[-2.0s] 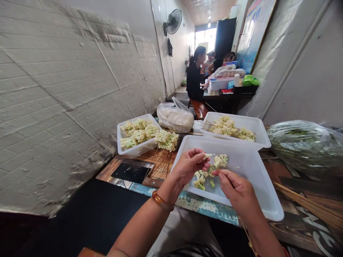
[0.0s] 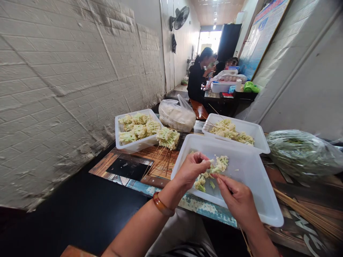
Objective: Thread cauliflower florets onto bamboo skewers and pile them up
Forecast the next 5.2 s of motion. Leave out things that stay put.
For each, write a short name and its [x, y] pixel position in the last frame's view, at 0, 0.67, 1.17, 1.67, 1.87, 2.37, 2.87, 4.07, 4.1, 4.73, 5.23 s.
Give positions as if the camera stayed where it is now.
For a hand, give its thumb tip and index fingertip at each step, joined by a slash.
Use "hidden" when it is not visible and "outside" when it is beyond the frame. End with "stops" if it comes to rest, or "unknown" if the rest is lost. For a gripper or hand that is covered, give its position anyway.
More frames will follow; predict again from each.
bamboo skewer with cauliflower: [227, 197] [228, 190] [242, 179] [245, 175] [245, 179] [248, 187] [231, 196] [217, 192] [218, 190] [219, 193] [219, 196]
white plastic tray of loose florets: [226, 176] [238, 179] [226, 158] [231, 152] [235, 155] [225, 166] [231, 171] stops
cauliflower floret: [210, 162] [209, 163] [220, 149] [222, 146] [223, 149] [223, 149] [221, 149] [207, 149] stops
left hand: [214, 164]/[208, 164] [212, 160]/[208, 163] [213, 167]/[211, 164] [207, 182]/[210, 181] [210, 184]/[210, 185] [212, 190]/[210, 193] [222, 170]/[220, 168] [219, 161]/[214, 164] stops
right hand: [218, 180]/[211, 175] [217, 174]/[212, 176] [228, 158]/[223, 161] [230, 157]/[225, 159] [231, 159]/[226, 161] [234, 161]/[227, 161] [224, 164]/[219, 167] outside outside unknown

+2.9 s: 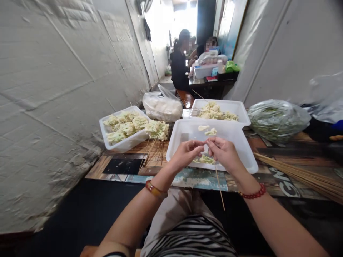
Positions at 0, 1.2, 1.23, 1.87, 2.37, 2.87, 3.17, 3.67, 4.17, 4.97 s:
bamboo skewer with cauliflower: [215, 166] [205, 167] [206, 165] [207, 166] [206, 168] [203, 169] [204, 161] [213, 160] [212, 162] [212, 163]
cauliflower floret: [203, 128] [192, 132] [192, 131] [193, 133] [192, 131] [192, 133] [192, 129] [196, 132] [194, 136] [197, 138]
left hand: [205, 146]/[205, 145] [202, 139]/[199, 143] [202, 139]/[199, 143] [203, 140]/[199, 143] [203, 140]/[199, 143] [205, 141]/[200, 146] [205, 138]/[201, 143] [194, 128]/[198, 131] [196, 135]/[195, 141] [196, 134]/[200, 141]
right hand: [207, 140]/[204, 145] [223, 216]/[216, 223] [221, 214]/[215, 222] unknown

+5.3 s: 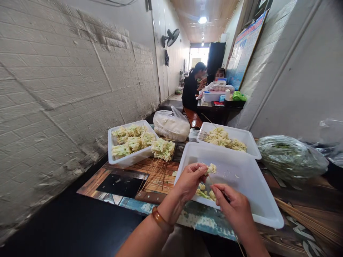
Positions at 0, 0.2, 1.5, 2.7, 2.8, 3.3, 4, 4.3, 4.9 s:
bamboo skewer with cauliflower: [223, 203] [225, 205] [246, 218] [237, 215] [236, 214] [237, 214] [235, 214] [234, 213] [232, 212]
cauliflower floret: [208, 169] [209, 170] [221, 176] [216, 178] [215, 178] [216, 178] [215, 178] hidden hidden
left hand: [209, 167]/[208, 173] [211, 169]/[208, 175] [204, 183]/[206, 187] [211, 164]/[207, 162] [212, 165]/[208, 160] [211, 165]/[208, 161] [212, 164]/[209, 164] [211, 164]/[212, 166] [212, 168]/[211, 166]
right hand: [214, 188]/[209, 189] [215, 187]/[211, 192] [230, 185]/[225, 189] [224, 187]/[218, 192] [224, 187]/[219, 192] [223, 188]/[218, 191] [221, 191]/[217, 190] stops

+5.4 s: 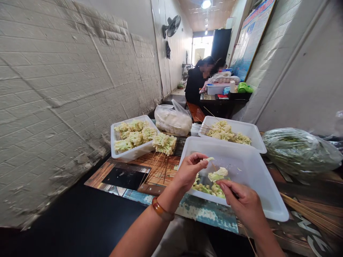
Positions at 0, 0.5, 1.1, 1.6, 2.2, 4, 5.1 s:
bamboo skewer with cauliflower: [232, 206] [233, 206] [232, 205] [232, 205] [235, 206] [258, 195] [246, 209]
cauliflower floret: [208, 160] [209, 160] [210, 162] [211, 164] [215, 167] [241, 160] [225, 165]
left hand: [210, 162]/[209, 159] [210, 160]/[209, 162] [212, 163]/[209, 164] [213, 164]/[210, 167] [214, 165]/[215, 167] [229, 174]/[230, 170] [213, 162]/[209, 158]
right hand: [222, 185]/[216, 185] [222, 185]/[216, 186] [221, 185]/[215, 186] [222, 185]/[216, 186] [222, 180]/[218, 184] [248, 176]/[241, 174] [232, 181]/[227, 179]

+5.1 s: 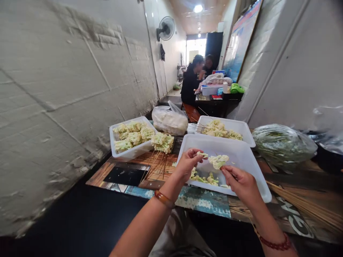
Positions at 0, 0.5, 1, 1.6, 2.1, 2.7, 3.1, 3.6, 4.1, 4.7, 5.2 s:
cauliflower floret: [202, 155] [203, 154] [206, 155] [207, 154] [206, 155] [209, 156] [209, 158] [211, 161] [212, 159] hidden hidden
left hand: [206, 155]/[203, 153] [207, 153]/[204, 154] [209, 154]/[205, 156] [210, 153]/[207, 156] [210, 154]/[207, 157] [210, 154]/[208, 158] [213, 157]/[209, 159] [216, 162]/[212, 164] [206, 150]/[213, 158] [212, 155]/[209, 158] [214, 155]/[212, 157]
right hand: [223, 171]/[219, 171] [222, 175]/[218, 177] stops

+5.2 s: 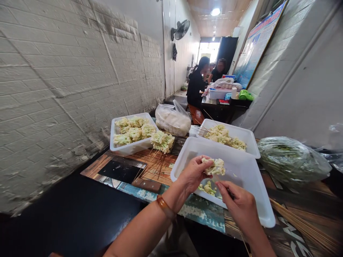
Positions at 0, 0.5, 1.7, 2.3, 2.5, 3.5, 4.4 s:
bamboo skewer with cauliflower: [229, 203] [231, 203] [236, 208] [236, 207] [236, 207] [237, 208] [238, 209]
left hand: [215, 162]/[212, 163] [222, 169]/[218, 165] [223, 168]/[213, 159] [222, 166]/[214, 158] [222, 165]/[212, 155] [222, 163]/[217, 166] [227, 169]/[225, 171]
right hand: [220, 186]/[216, 187] [221, 183]/[218, 186] [225, 185]/[222, 189] [227, 185]/[222, 190] stops

